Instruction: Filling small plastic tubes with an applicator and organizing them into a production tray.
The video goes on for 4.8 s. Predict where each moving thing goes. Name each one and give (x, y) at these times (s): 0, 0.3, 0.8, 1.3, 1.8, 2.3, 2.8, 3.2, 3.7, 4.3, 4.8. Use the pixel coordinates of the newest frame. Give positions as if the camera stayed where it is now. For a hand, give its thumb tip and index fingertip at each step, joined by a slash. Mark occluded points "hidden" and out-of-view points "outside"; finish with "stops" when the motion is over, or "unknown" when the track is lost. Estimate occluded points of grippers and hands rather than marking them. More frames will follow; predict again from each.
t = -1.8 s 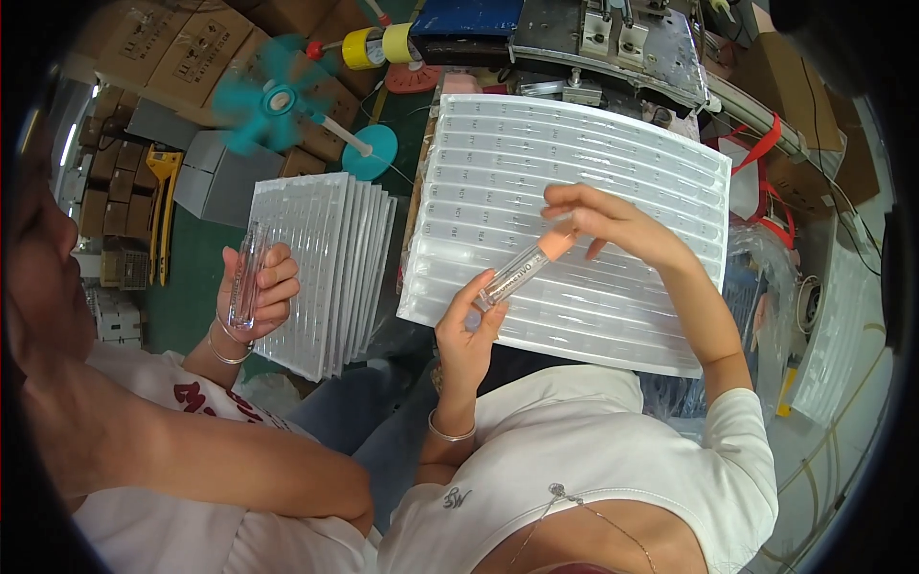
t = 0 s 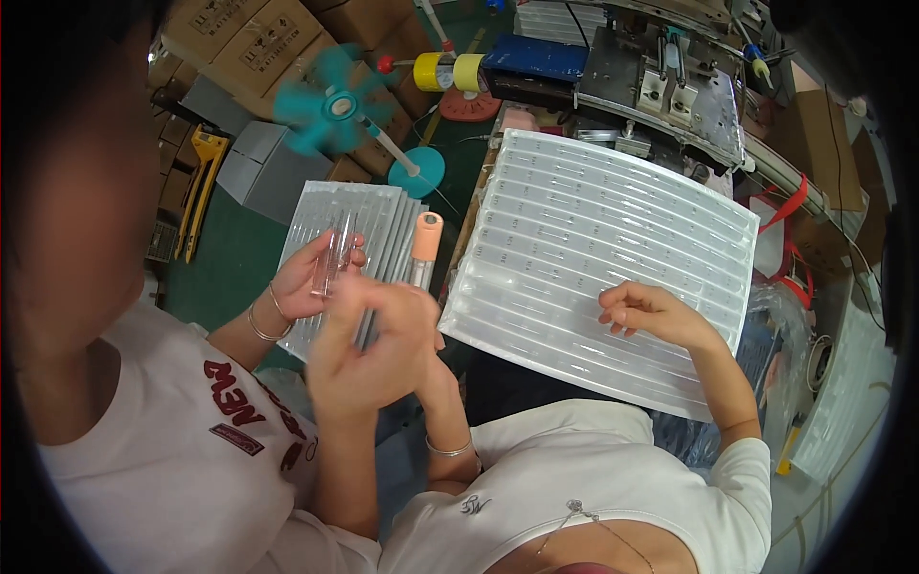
clear lip gloss tube with peach cap: (424, 261) (396, 261) hidden hidden hidden hidden hidden hidden hidden hidden hidden
small translucent plastic tube: hidden hidden (436, 324) (439, 314) (481, 270) (489, 274) (489, 274) (489, 274) hidden hidden hidden
small translucent plastic tube: hidden hidden hidden hidden (529, 280) (576, 274) (579, 276) (597, 260) (720, 118) (675, 186) (568, 245)
left hand: (411, 312)/(391, 293) (377, 275)/(406, 250) (398, 321)/(410, 284) (429, 306)/(416, 283) (482, 282)/(479, 264) (477, 281)/(479, 264) (471, 273)/(471, 262) (473, 283)/(470, 275) (471, 293)/(461, 294) (527, 254)/(521, 241) (529, 243)/(516, 215)
right hand: (615, 312)/(601, 305) (617, 326)/(603, 314) (590, 321)/(581, 307) (545, 290)/(535, 272) (538, 292)/(531, 274) (569, 280)/(566, 266) (575, 283)/(572, 269) (596, 270)/(591, 249) (713, 126)/(721, 111) (691, 184)/(679, 171) (570, 263)/(566, 237)

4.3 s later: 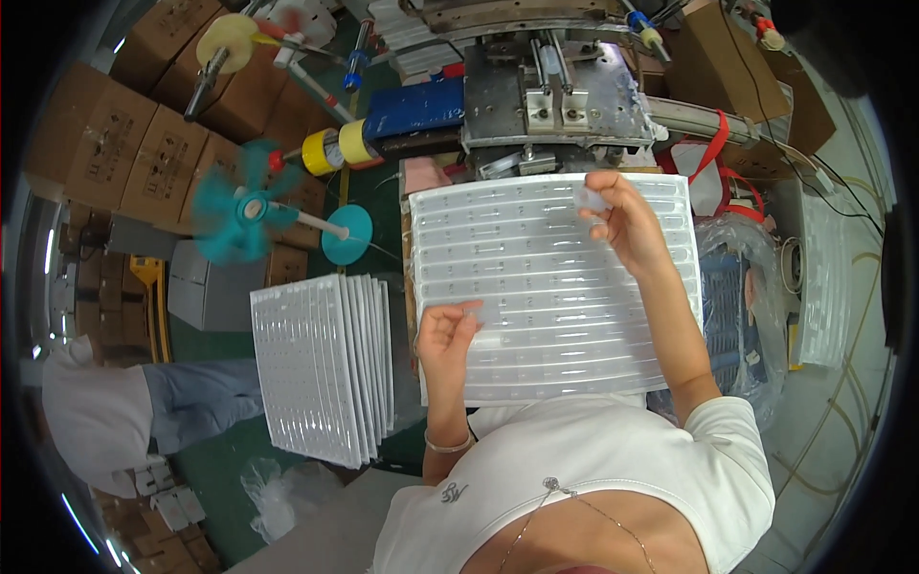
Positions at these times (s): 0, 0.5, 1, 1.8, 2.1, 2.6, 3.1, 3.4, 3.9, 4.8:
small translucent plastic tube: (549, 62) (549, 62) (536, 61) (515, 61) (518, 130) (479, 218) hidden hidden hidden hidden
small translucent plastic tube: (590, 199) (505, 299) (522, 274) (600, 137) (556, 76) (553, 66) (553, 66) hidden hidden (448, 196)
small translucent plastic tube: hidden hidden hidden hidden hidden hidden (578, 253) (567, 266) (591, 249) (549, 65)
left hand: (471, 318)/(461, 308) (468, 311)/(447, 287) (479, 297)/(466, 270) (535, 87)/(521, 64) (525, 143)/(516, 120) (483, 223)/(481, 210) (317, 416)/(330, 416) outside (465, 390)/(471, 377) (472, 191)/(461, 166)
right hand: (605, 191)/(590, 182) (511, 318)/(501, 288) (525, 288)/(514, 263) (607, 154)/(608, 133) (564, 92)/(567, 74) (568, 82)/(577, 70) (574, 255)/(565, 248) (575, 275)/(563, 256) (594, 251)/(585, 232) (549, 74)/(550, 59)

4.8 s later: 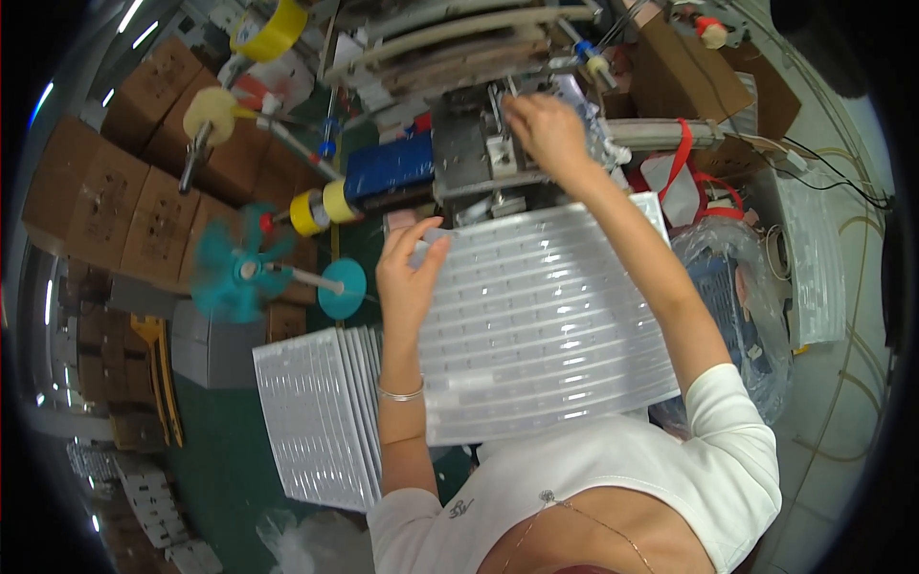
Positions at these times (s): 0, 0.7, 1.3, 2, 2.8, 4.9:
small translucent plastic tube: (425, 248) (461, 376) hidden hidden hidden hidden
small translucent plastic tube: (507, 109) hidden hidden (497, 147) hidden hidden
small translucent plastic tube: hidden (495, 371) (581, 271) (515, 118) (506, 106) (493, 154)
left hand: (447, 242)/(434, 219) (468, 390)/(467, 375) (486, 370)/(487, 347) (502, 158)/(493, 142) (411, 365)/(409, 358) (507, 164)/(496, 148)
right hand: (508, 118)/(507, 103) (513, 381)/(502, 371) (585, 272)/(580, 262) (526, 135)/(526, 114) (533, 140)/(534, 119) (536, 134)/(535, 111)

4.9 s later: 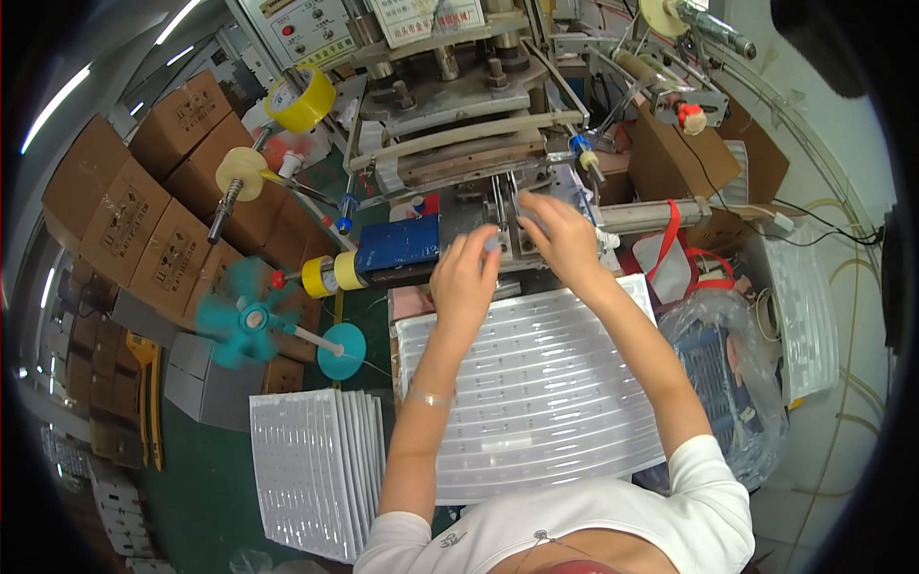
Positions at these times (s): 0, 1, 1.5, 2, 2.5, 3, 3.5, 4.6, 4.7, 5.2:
small translucent plastic tube: (491, 244) (521, 430) hidden hidden hidden hidden hidden hidden hidden hidden
small translucent plastic tube: (521, 207) (508, 205) (495, 202) (483, 199) (464, 345) (471, 372) (489, 388) (476, 386) (470, 378) hidden
small translucent plastic tube: hidden (537, 423) (577, 329) (550, 221) (512, 202) (509, 199) (509, 199) hidden hidden (474, 200)
small translucent plastic tube: hidden hidden hidden hidden hidden hidden (550, 421) (527, 417) (532, 408) (569, 249)
left hand: (503, 253)/(494, 237) (516, 450)/(524, 435) (502, 419)/(502, 399) (503, 223)/(489, 200) (451, 340)/(451, 332) (467, 380)/(477, 369) (479, 400)/(498, 389) (475, 389)/(487, 379) (472, 377)/(479, 370) (500, 217)/(483, 206)
right hand: (532, 224)/(532, 203) (552, 427)/(539, 419) (577, 332)/(569, 317) (551, 238)/(550, 216) (516, 221)/(525, 193) (571, 438)/(555, 430) (563, 437)/(544, 420) (531, 428)/(520, 416) (537, 417)/(526, 406) (573, 263)/(569, 244)

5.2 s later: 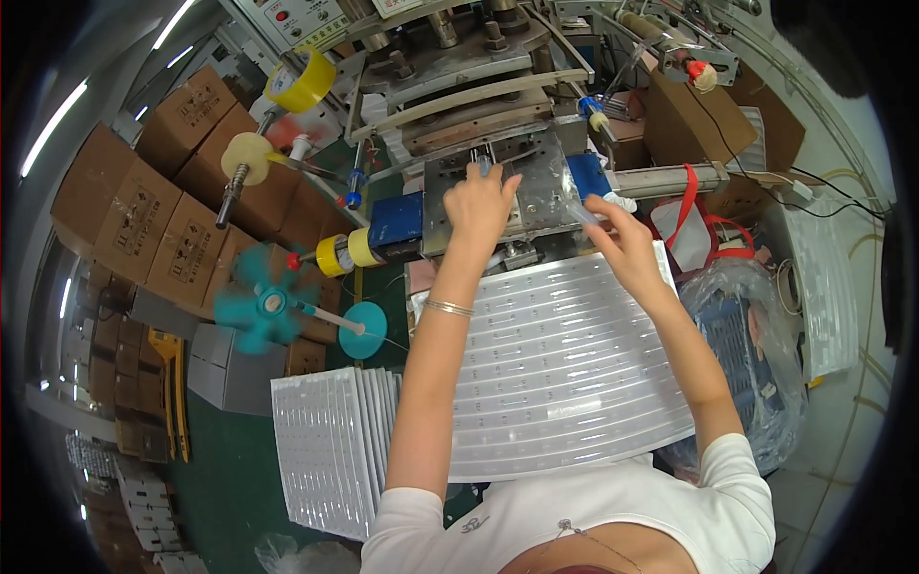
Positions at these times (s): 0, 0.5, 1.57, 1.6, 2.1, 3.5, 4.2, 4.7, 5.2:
small translucent plastic tube: (484, 166) (512, 317) (592, 392) (592, 392) hidden hidden hidden hidden hidden
small translucent plastic tube: (584, 214) (515, 162) hidden hidden (483, 170) (454, 372) hidden hidden hidden
small translucent plastic tube: hidden hidden (623, 304) (623, 299) (579, 221) (510, 160) stops
small translucent plastic tube: hidden hidden hidden hidden hidden (635, 376) (687, 317) (683, 323) (710, 297)
left hand: (512, 184)/(494, 174) (523, 327)/(513, 304) (584, 418)/(595, 397) (582, 416)/(594, 394) (509, 200)/(495, 174) (452, 374)/(462, 368) (414, 391)/(419, 392) (402, 386)/(406, 386) (439, 388)/(445, 369)
right hand: (589, 228)/(584, 208) (515, 174)/(520, 158) (630, 318)/(624, 303) (628, 314)/(623, 298) (583, 233)/(585, 212) (647, 380)/(639, 366) (697, 308)/(689, 301) (690, 315)/(681, 309) (716, 289)/(715, 284)

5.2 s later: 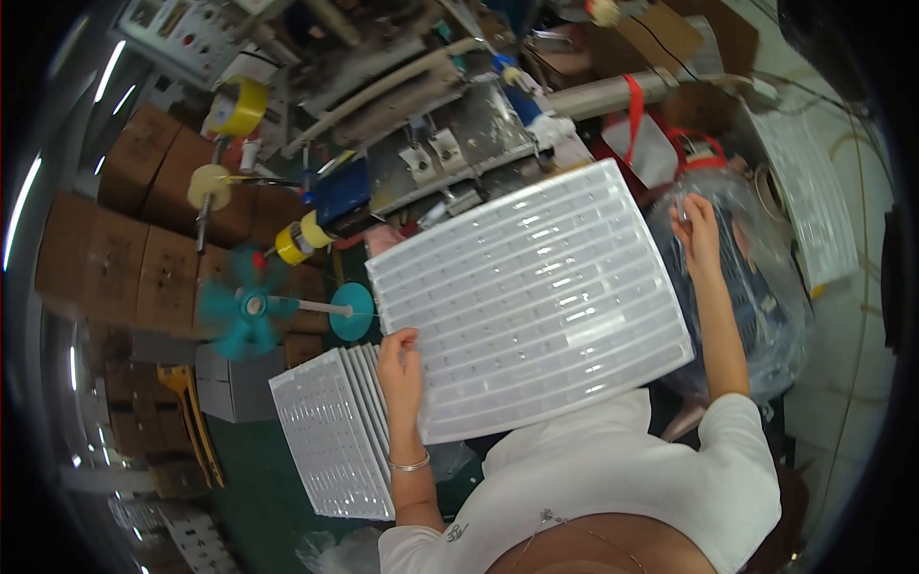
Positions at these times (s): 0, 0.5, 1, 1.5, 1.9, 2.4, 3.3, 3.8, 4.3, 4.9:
small translucent plastic tube: (435, 110) (435, 110) (457, 210) (598, 326) (603, 322) hidden hidden hidden hidden hidden
small translucent plastic tube: (681, 210) (579, 177) (427, 110) (432, 109) hidden hidden (447, 241) (429, 276) (477, 266) hidden
small translucent plastic tube: hidden hidden hidden hidden (627, 307) (607, 184) (429, 104) (435, 109) (412, 117) (385, 129)
small translucent plastic tube: hidden hidden hidden hidden hidden hidden hidden hidden (612, 238) (506, 141)
left hand: (408, 351)/(410, 331) (424, 207)/(418, 187) (456, 211)/(442, 189) (590, 342)/(592, 324) (591, 349)/(604, 329) (578, 324)/(585, 290) (460, 244)/(449, 228) (406, 264)/(420, 259) (476, 278)/(485, 262) (424, 150)/(404, 140)
right hand: (686, 200)/(684, 195) (580, 182)/(572, 166) (436, 124)/(431, 105) (570, 222)/(566, 214) (641, 312)/(629, 299) (611, 196)/(602, 181) (433, 117)/(430, 105) (622, 262)/(618, 260) (626, 249)/(613, 235) (510, 151)/(505, 134)

